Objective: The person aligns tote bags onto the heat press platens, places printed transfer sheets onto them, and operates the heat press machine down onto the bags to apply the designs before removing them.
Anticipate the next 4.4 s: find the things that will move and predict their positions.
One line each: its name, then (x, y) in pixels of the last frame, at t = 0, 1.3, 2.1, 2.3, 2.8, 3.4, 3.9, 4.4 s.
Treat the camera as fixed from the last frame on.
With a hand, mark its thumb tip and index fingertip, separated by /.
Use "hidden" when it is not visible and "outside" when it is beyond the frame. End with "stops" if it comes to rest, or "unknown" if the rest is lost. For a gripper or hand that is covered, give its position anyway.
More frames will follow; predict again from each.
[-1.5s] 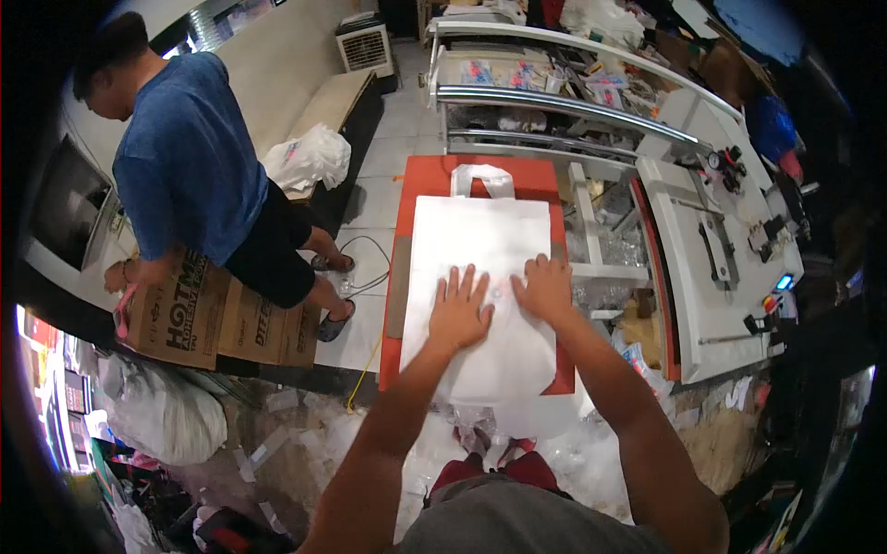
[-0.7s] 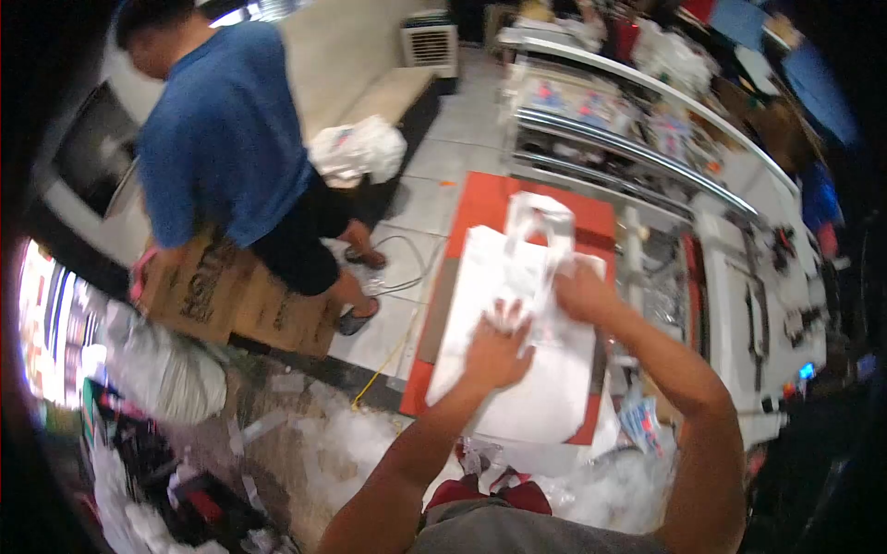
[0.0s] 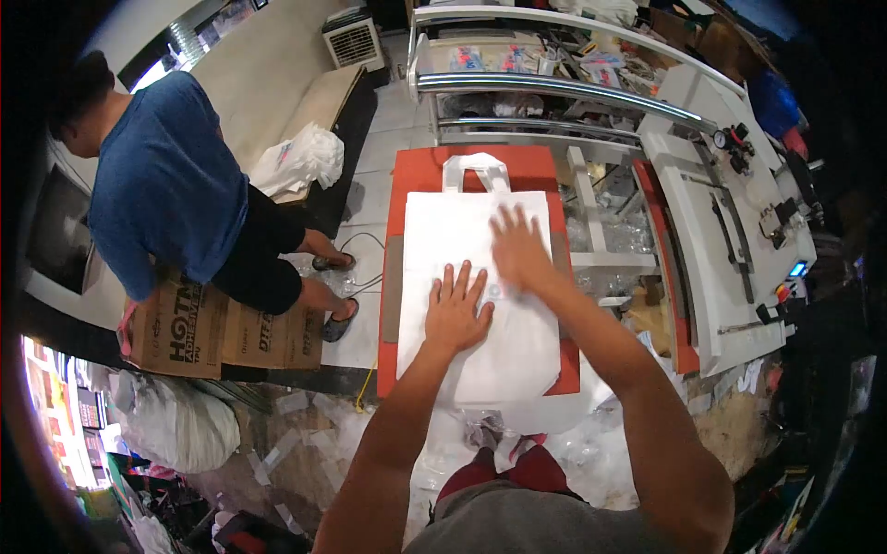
printed transfer sheet: hidden hidden hidden hidden hidden (601, 462) (483, 322) (479, 289)
left hand: (488, 302)/(482, 268) (458, 516)/(453, 513) (494, 500)/(487, 499) (494, 495)/(488, 494) (488, 504)/(483, 502) (609, 476)/(617, 442) (445, 310)/(437, 292) (431, 266)/(429, 264)
right hand: (495, 245)/(497, 216) (650, 399)/(654, 395) (674, 365)/(681, 358) (676, 362)/(683, 355) (685, 362)/(692, 355) (640, 452)/(634, 451) (562, 300)/(557, 291) (532, 264)/(526, 260)

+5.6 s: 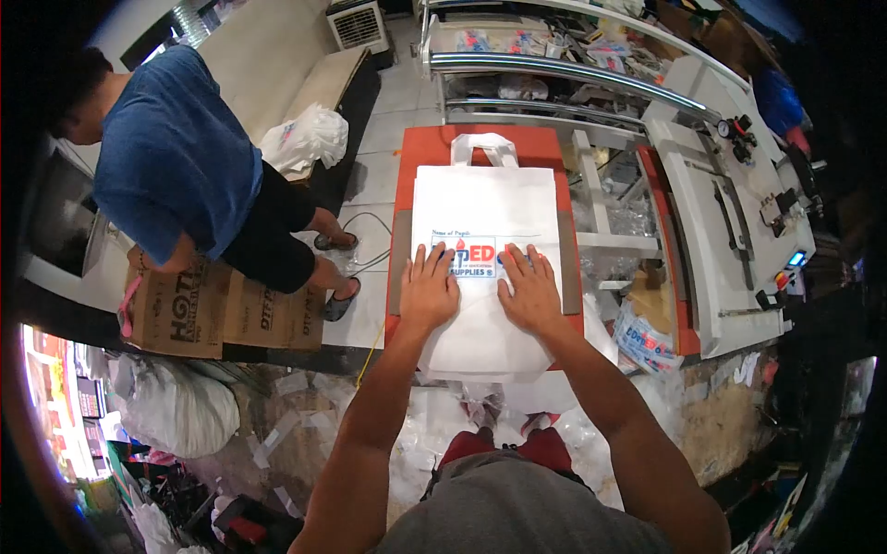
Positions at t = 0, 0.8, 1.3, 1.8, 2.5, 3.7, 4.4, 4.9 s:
white heat press head: (735, 222) (735, 222) (735, 222) (735, 222) (739, 224) (541, 229) (455, 214) (455, 214)
left hand: (450, 277)/(449, 250) (441, 270)/(431, 242) (442, 270)/(434, 243) (440, 268)/(431, 242) (340, 411)/(336, 404) (470, 479)/(470, 482) (531, 541)/(528, 542) (552, 501)/(547, 499)

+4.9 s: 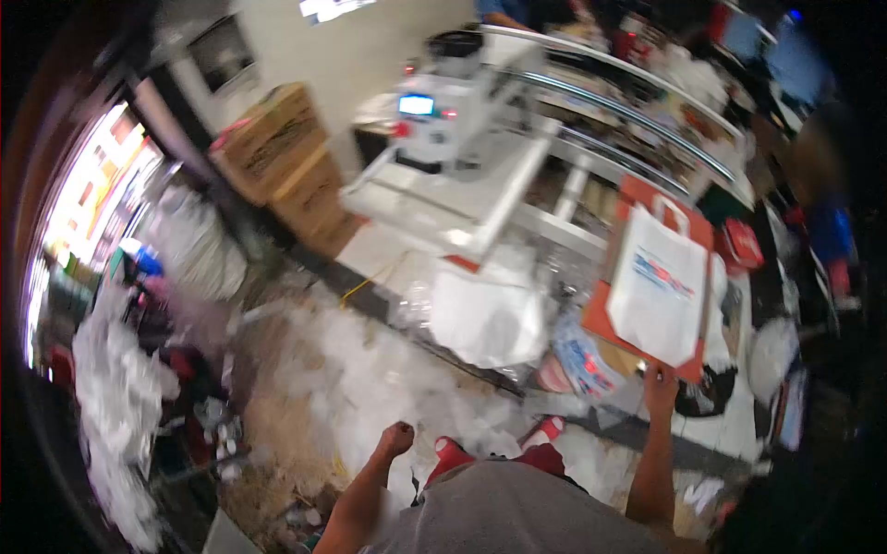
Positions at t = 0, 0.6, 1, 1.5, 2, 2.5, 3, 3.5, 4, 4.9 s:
white tote bag: hidden hidden hidden hidden (490, 305) (483, 308) (529, 298) (563, 332) (539, 335) (531, 347)
left hand: (409, 425)/(407, 425) (676, 308)/(678, 297) (661, 251)/(656, 247) (497, 384)/(489, 385) (441, 436)/(441, 437) (397, 481)/(391, 481) (446, 366)/(442, 360) (521, 332)/(528, 315) (491, 283)/(501, 276) (542, 318)/(547, 313)
right hand: (651, 365)/(652, 364) (699, 319)/(711, 311) (700, 321)/(710, 312) (709, 322)/(718, 313) (517, 322)/(524, 320) (523, 294)/(527, 301) (567, 315)/(577, 317) (566, 371)/(552, 351) (604, 324)/(614, 292) (613, 308)/(622, 282)

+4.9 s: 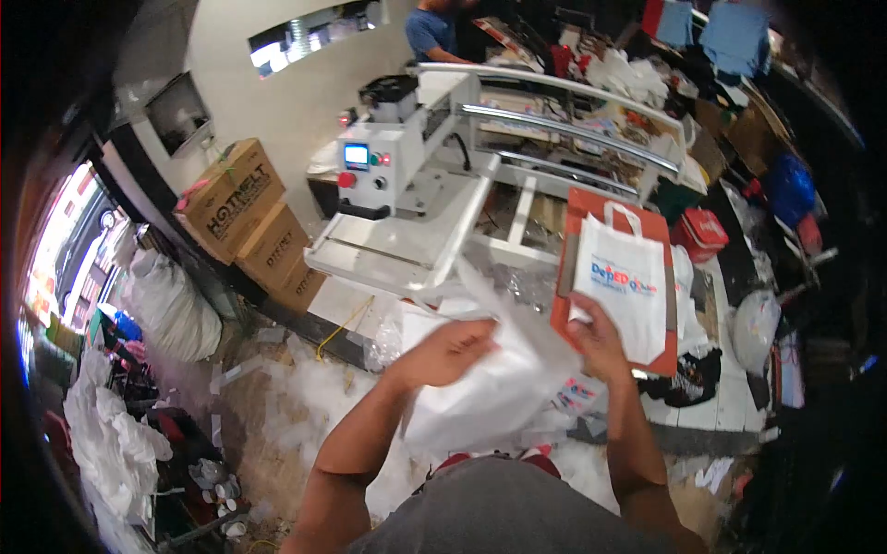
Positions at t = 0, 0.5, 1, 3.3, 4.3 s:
white tote bag: (488, 374) (455, 392) (480, 383) (540, 385) (615, 290)
left hand: (491, 346)/(496, 340) (324, 363)/(371, 365) (395, 391)/(400, 397) (504, 322)/(508, 317) (581, 269)/(583, 254)
right hand: (566, 323)/(572, 297) (549, 336)/(553, 313) (547, 359)/(550, 344) (624, 386)/(625, 373) (659, 286)/(659, 277)

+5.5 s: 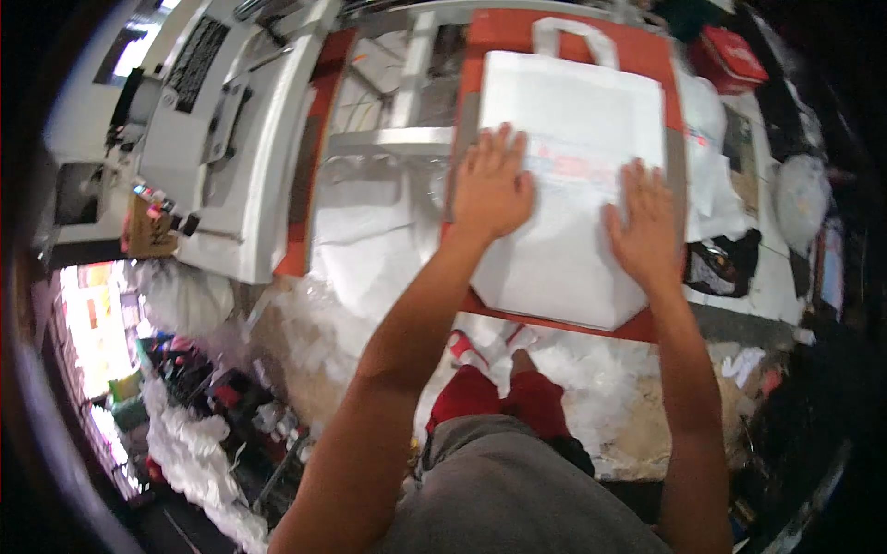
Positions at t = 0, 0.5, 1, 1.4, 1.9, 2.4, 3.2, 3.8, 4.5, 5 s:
printed transfer sheet: hidden hidden hidden hidden hidden (506, 373) (588, 178) (582, 176) (577, 173) (510, 276)
left hand: (526, 172)/(520, 131) (429, 205)/(413, 164) (378, 433)/(376, 423) (369, 431)/(369, 425) (383, 413)/(383, 406) (466, 408)/(475, 380) (511, 144)/(498, 114) (513, 178)/(517, 147) (495, 180)/(494, 150) (201, 261)/(183, 252)
right hand: (613, 204)/(630, 164) (628, 233)/(648, 201) (551, 322)/(562, 316) (581, 293)/(592, 288) (591, 292)/(597, 285) (528, 392)/(520, 383) (648, 176)/(664, 156) (603, 198)/(605, 169) (612, 197)/(616, 168) (729, 320)/(730, 307)

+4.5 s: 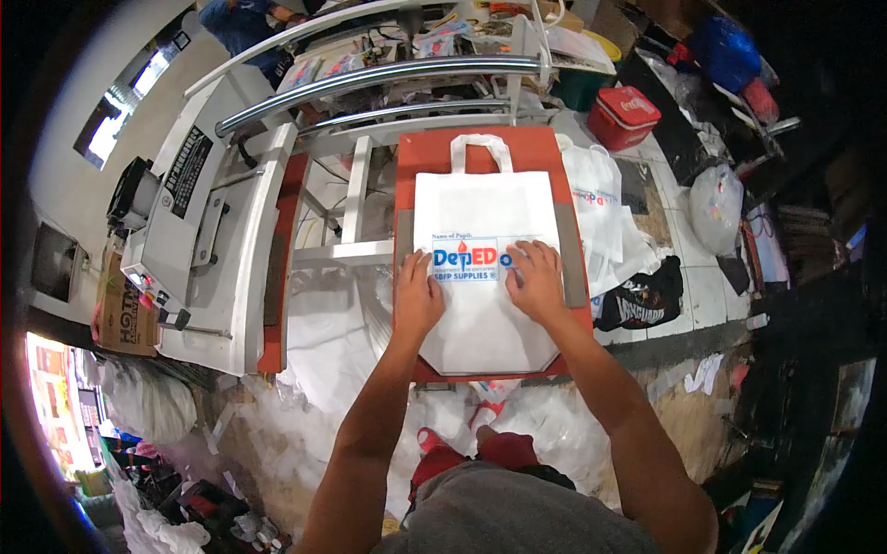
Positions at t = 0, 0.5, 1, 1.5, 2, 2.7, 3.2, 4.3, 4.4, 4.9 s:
white heat press head: (205, 235) (205, 235) (219, 242) (262, 260) (382, 229) (513, 232) (504, 216) stops
printed transfer sheet: (480, 258) (443, 322) (443, 322) (443, 322) (443, 322) hidden hidden hidden hidden hidden
left hand: (428, 275)/(425, 253) (199, 348)/(182, 340) (194, 315)/(189, 307) (269, 408)/(267, 396) (339, 504)/(340, 504) (293, 434)/(294, 430) (210, 353)/(211, 347) (211, 398)/(212, 401) (211, 398)/(213, 402) (203, 350)/(203, 349)
right hand: (515, 269)/(514, 248) (643, 330)/(643, 321) (592, 385)/(594, 376) (289, 384)/(284, 373) (314, 348)/(335, 339) (428, 337)/(437, 334) (265, 332)/(270, 319) (257, 309)/(269, 283) (252, 307)/(255, 281) (240, 308)/(236, 293)

